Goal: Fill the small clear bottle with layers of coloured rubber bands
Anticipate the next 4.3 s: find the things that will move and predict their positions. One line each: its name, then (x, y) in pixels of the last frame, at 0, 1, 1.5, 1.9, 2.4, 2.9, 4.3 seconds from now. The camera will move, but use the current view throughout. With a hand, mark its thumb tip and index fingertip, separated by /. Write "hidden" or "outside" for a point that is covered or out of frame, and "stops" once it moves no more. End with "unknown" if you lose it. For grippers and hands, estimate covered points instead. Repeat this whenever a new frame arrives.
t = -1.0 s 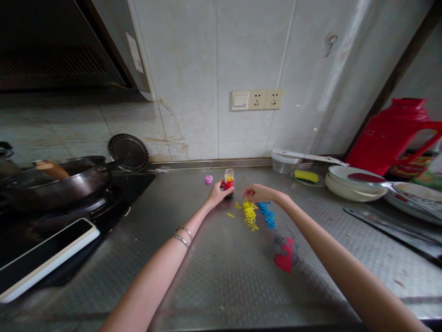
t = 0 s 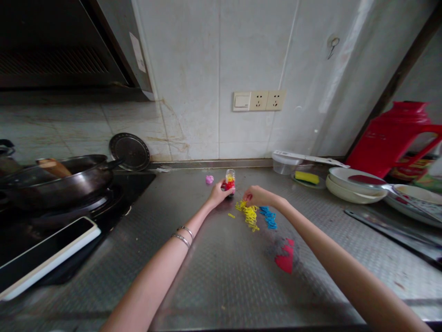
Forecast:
small bunch of yellow rubber bands: (242, 204) (230, 170) (230, 176) (230, 176) hidden hidden hidden
few yellow rubber bands: hidden hidden hidden (244, 196) (243, 198) (240, 201) (230, 213)
right hand: (249, 204)/(244, 203) (234, 170)/(230, 168) (231, 168)/(232, 171) (236, 162)/(235, 167) (248, 195)/(241, 196) (245, 198)/(240, 199) (234, 217)/(229, 217)

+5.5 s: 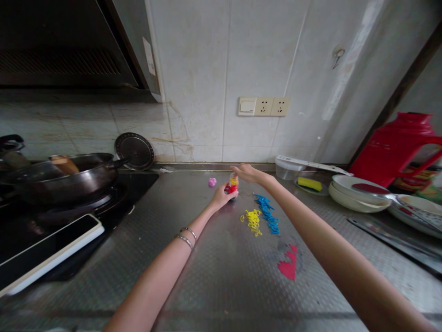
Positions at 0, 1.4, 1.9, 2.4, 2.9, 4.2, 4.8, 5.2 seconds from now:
large bunch of yellow rubber bands: (253, 219) (253, 219) (253, 218) (253, 215) (248, 190) (234, 173) (234, 176) (234, 177)

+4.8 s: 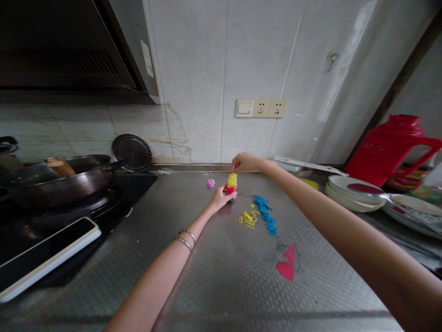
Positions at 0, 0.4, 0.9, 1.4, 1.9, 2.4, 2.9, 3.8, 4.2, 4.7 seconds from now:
bunch of yellow rubber bands: (249, 219) (249, 219) (249, 219) (249, 219) (249, 219) (249, 219) (244, 216) (242, 216) (239, 201) (233, 174)
right hand: (236, 172)/(233, 172) (229, 170)/(233, 177) (230, 172)/(230, 174) (262, 209)/(256, 206) (261, 215)/(253, 208) (253, 213)/(247, 207) (246, 221)/(241, 209) (246, 216)/(242, 218) (244, 200)/(240, 201) (236, 172)/(233, 172)

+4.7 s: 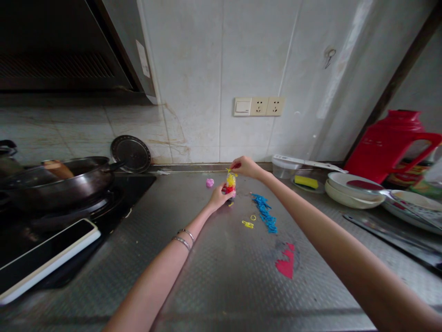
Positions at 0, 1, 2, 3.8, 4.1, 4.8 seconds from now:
left hand: (234, 193)/(232, 187) (234, 194)/(232, 187) (234, 191)/(233, 186) (221, 195)/(221, 197) (229, 205)/(229, 209) (236, 208)/(233, 209)
right hand: (234, 171)/(231, 171) (226, 171)/(229, 178) (258, 197)/(254, 196) (249, 198)/(243, 198) (257, 213)/(252, 217) unknown

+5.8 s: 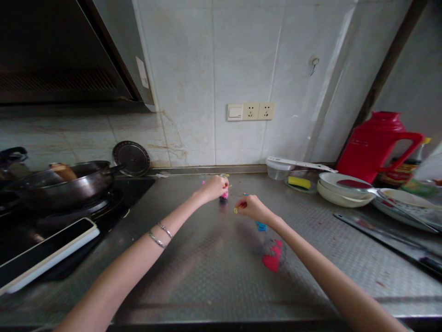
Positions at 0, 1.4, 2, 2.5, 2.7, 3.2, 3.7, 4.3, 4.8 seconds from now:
few yellow rubber bands: (236, 209) (224, 176) (223, 179) (224, 181) hidden hidden hidden hidden hidden
yellow rubber band: hidden (235, 210) (235, 210) (235, 210) (235, 210) (234, 209) (231, 191) (222, 175) hidden
right hand: (241, 209)/(236, 209) (227, 175)/(223, 175) (224, 175)/(226, 178) (225, 170)/(225, 177) (230, 168)/(229, 175) (235, 212)/(231, 208) (237, 194)/(231, 190) (226, 173)/(222, 174) (218, 178)/(221, 181)

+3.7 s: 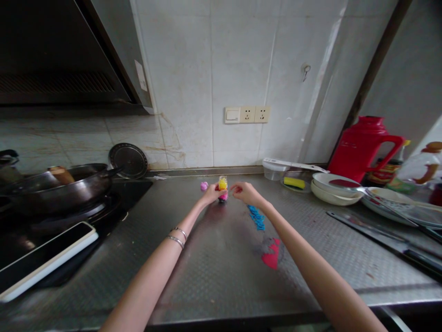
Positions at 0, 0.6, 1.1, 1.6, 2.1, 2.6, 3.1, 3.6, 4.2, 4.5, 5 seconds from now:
small clear bottle: (222, 190) (222, 189) (222, 191) (222, 190) (223, 189) (223, 189) (223, 189) (228, 191) (233, 194) stops
yellow rubber band: (231, 192) (222, 176) hidden hidden hidden hidden hidden hidden hidden hidden hidden
small bunch of blue rubber bands: (248, 198) (248, 198) (248, 198) (248, 198) (248, 198) (249, 197) (247, 196) (248, 194) (249, 192) (245, 182) (234, 178)
left hand: (227, 191)/(226, 188) (226, 191)/(226, 189) (226, 192)/(225, 188) (226, 191)/(225, 189) (227, 191)/(226, 188) (227, 191)/(226, 188) (226, 191)/(226, 187) (234, 194)/(232, 190) (238, 198)/(237, 193) stops
right hand: (236, 194)/(230, 191) (225, 175)/(222, 175) (217, 180)/(220, 182) (223, 172)/(223, 180) (247, 198)/(249, 193) (249, 200)/(250, 199) (248, 198)/(248, 197) (250, 196)/(249, 195) (250, 194)/(250, 194) (246, 183)/(244, 182) (237, 181)/(234, 181)

